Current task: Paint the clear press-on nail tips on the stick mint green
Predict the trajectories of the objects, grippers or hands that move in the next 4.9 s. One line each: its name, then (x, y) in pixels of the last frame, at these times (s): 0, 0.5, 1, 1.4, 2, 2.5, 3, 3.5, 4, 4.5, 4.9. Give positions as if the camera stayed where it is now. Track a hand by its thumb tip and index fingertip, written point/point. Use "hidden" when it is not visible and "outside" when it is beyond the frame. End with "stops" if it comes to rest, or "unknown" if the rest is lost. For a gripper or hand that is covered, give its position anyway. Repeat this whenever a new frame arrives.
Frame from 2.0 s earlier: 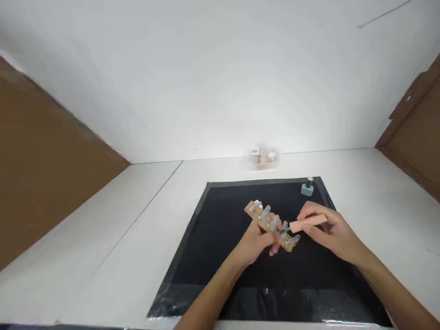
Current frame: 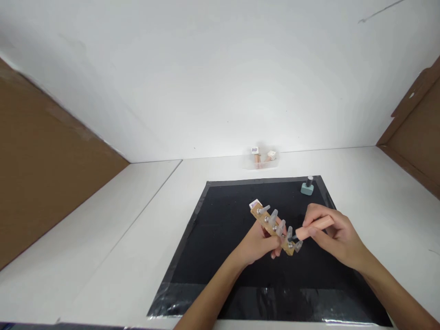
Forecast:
wooden stick with clear nail tips: (274, 229) (273, 230) (276, 234) (276, 234) (275, 236) (277, 242) (283, 245) (283, 242) stops
left hand: (287, 243)/(281, 235) (283, 239)/(273, 235) (282, 240)/(277, 234) (282, 241)/(278, 233) (280, 243)/(274, 237) (286, 250)/(278, 244) (294, 264)/(290, 252) (288, 262)/(286, 255) (291, 260)/(281, 252) stops
right hand: (304, 225)/(305, 234) (300, 228)/(299, 229) (300, 230)/(296, 232) (302, 232)/(301, 233) (308, 223)/(306, 227) (308, 215)/(309, 224) (310, 215)/(314, 225) (304, 218)/(316, 231) (304, 219)/(319, 235) (307, 222)/(316, 240) (310, 223)/(316, 244)

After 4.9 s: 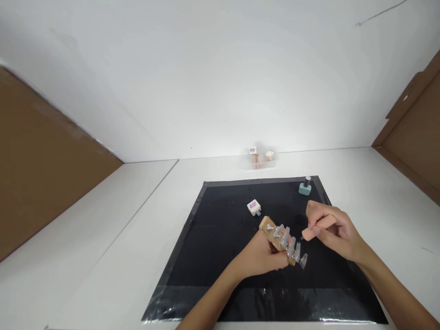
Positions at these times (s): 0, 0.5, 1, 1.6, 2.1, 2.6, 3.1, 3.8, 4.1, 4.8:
wooden stick with clear nail tips: (282, 241) (281, 241) (279, 240) (274, 241) (277, 241) (278, 240) (277, 239) (273, 237) (271, 232) (273, 232)
peach nail polish brush cap: (317, 228) (318, 227) (318, 227) (305, 246) (302, 242) (303, 233) (309, 228) (307, 232) (306, 229) (310, 228)
left hand: (290, 261)/(281, 253) (287, 262)/(282, 255) (285, 261)/(284, 253) (284, 261)/(278, 255) (287, 260)/(269, 252) (287, 259)/(272, 253) (283, 259)/(274, 254) (287, 252)/(277, 241) (286, 240)/(276, 236) (287, 239)/(275, 236)
right hand: (309, 224)/(315, 244) (311, 223)/(315, 242) (313, 222)/(315, 240) (300, 241)/(302, 253) (296, 236)/(304, 248) (294, 225)/(300, 239) (302, 221)/(306, 238) (303, 230)/(300, 231) (304, 227)/(299, 229) (310, 229)/(302, 229)

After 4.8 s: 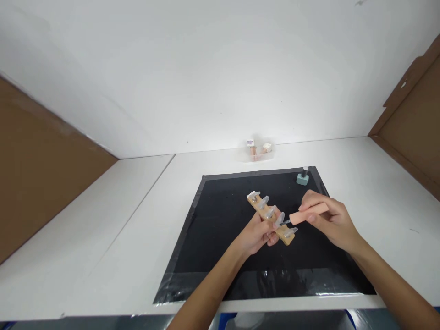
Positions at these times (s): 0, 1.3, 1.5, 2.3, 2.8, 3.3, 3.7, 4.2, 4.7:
wooden stick with clear nail tips: (272, 219) (274, 224) (274, 224) (271, 219) (254, 214) (251, 215) (250, 214) stops
peach nail polish brush cap: (307, 214) (314, 206) (309, 217) (316, 203) (300, 210) (294, 212) (293, 213) (294, 215) (291, 219)
left hand: (286, 225)/(274, 223) (284, 231)/(274, 231) (283, 232)/(275, 231) (286, 227)/(283, 219) (276, 221)/(264, 214) (277, 221)/(269, 213) (278, 218)/(267, 214) stops
right hand: (307, 214)/(300, 215) (310, 203)/(306, 209) (309, 216)/(303, 220) (321, 194)/(312, 201) (300, 211)/(291, 209) (293, 212)/(287, 210) (287, 217)/(284, 211) (292, 219)/(284, 217) (291, 222)/(280, 224)

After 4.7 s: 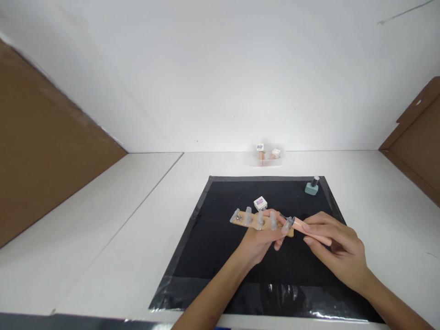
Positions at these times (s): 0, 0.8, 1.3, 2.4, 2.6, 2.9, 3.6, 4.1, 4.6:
wooden stick with clear nail tips: (262, 223) (262, 222) (262, 223) (267, 226) (266, 225) (271, 225) (295, 242) stops
peach nail polish brush cap: (310, 231) (308, 229) (309, 231) (312, 233) (319, 218) (326, 209) (319, 204) (317, 206) (314, 207)
left hand: (293, 228)/(282, 224) (294, 227)/(282, 224) (294, 229)/(284, 227) (297, 232)/(286, 231) (298, 233)/(285, 231) (302, 233)/(287, 223) (302, 265)/(297, 255) (286, 248)/(281, 250) (253, 216)/(268, 193)
right hand: (309, 235)/(301, 236) (314, 231)/(300, 238) (314, 234)/(297, 245) (319, 236)/(297, 241) (323, 223)/(311, 232) (328, 206)/(317, 205) (315, 199)/(309, 201) (312, 201)/(307, 204) (311, 202)/(306, 206)

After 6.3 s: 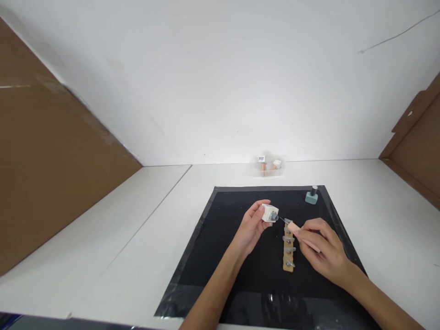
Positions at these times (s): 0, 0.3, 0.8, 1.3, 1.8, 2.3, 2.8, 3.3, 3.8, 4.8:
wooden stick with clear nail tips: (288, 245) (288, 245) (288, 245) (288, 245) (288, 245) (288, 245) (288, 245) (288, 245) (288, 245) (293, 237)
peach nail polish brush cap: (302, 235) (298, 236) (296, 235) (294, 234) (299, 228) (302, 222) (305, 221) (306, 220) (319, 203) (307, 215)
left hand: (266, 205)/(270, 203) (268, 206)/(268, 206) (270, 210)/(268, 211) (271, 212)/(268, 212) (271, 213)/(268, 212) (267, 213)/(268, 211) (274, 215)/(265, 204) (270, 227)/(275, 213) (258, 223)/(262, 209) (294, 246)/(287, 230)
right hand: (305, 235)/(292, 236) (302, 235)/(289, 237) (303, 236)/(287, 238) (298, 236)/(283, 234) (295, 228)/(289, 230) (301, 220)/(293, 222) (304, 222)/(299, 220) (305, 220)/(299, 217) (317, 202)/(308, 195) (300, 222)/(296, 207)

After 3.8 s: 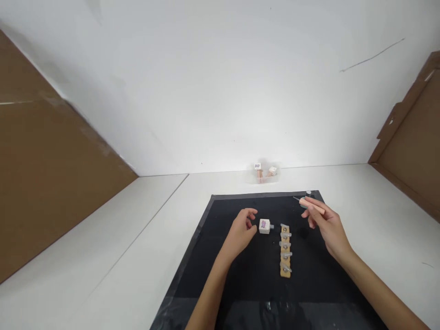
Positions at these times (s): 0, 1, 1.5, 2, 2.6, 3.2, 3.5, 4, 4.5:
wooden stick with clear nail tips: (285, 251) (288, 240) (291, 238) (287, 234) (270, 219) (262, 226) (258, 230) (256, 232) (255, 234)
peach nail polish brush cap: (311, 206) (302, 218) (302, 215) (304, 211) (296, 212) (302, 208) (304, 221) (308, 232) (303, 235)
left hand: (254, 228)/(259, 214) (289, 249)/(283, 234) (290, 240)/(284, 233) (295, 234)/(290, 230) (274, 220)/(267, 214) (279, 235)/(271, 217) (279, 238)/(275, 228) (283, 241)/(272, 236) (286, 241)/(281, 242)
right hand: (308, 205)/(301, 199) (295, 226)/(292, 212) (297, 223)/(294, 209) (296, 217)/(295, 204) (293, 222)/(288, 209) (309, 214)/(295, 210) (308, 221)/(302, 219) (305, 233)/(300, 232) (298, 236)/(295, 237)

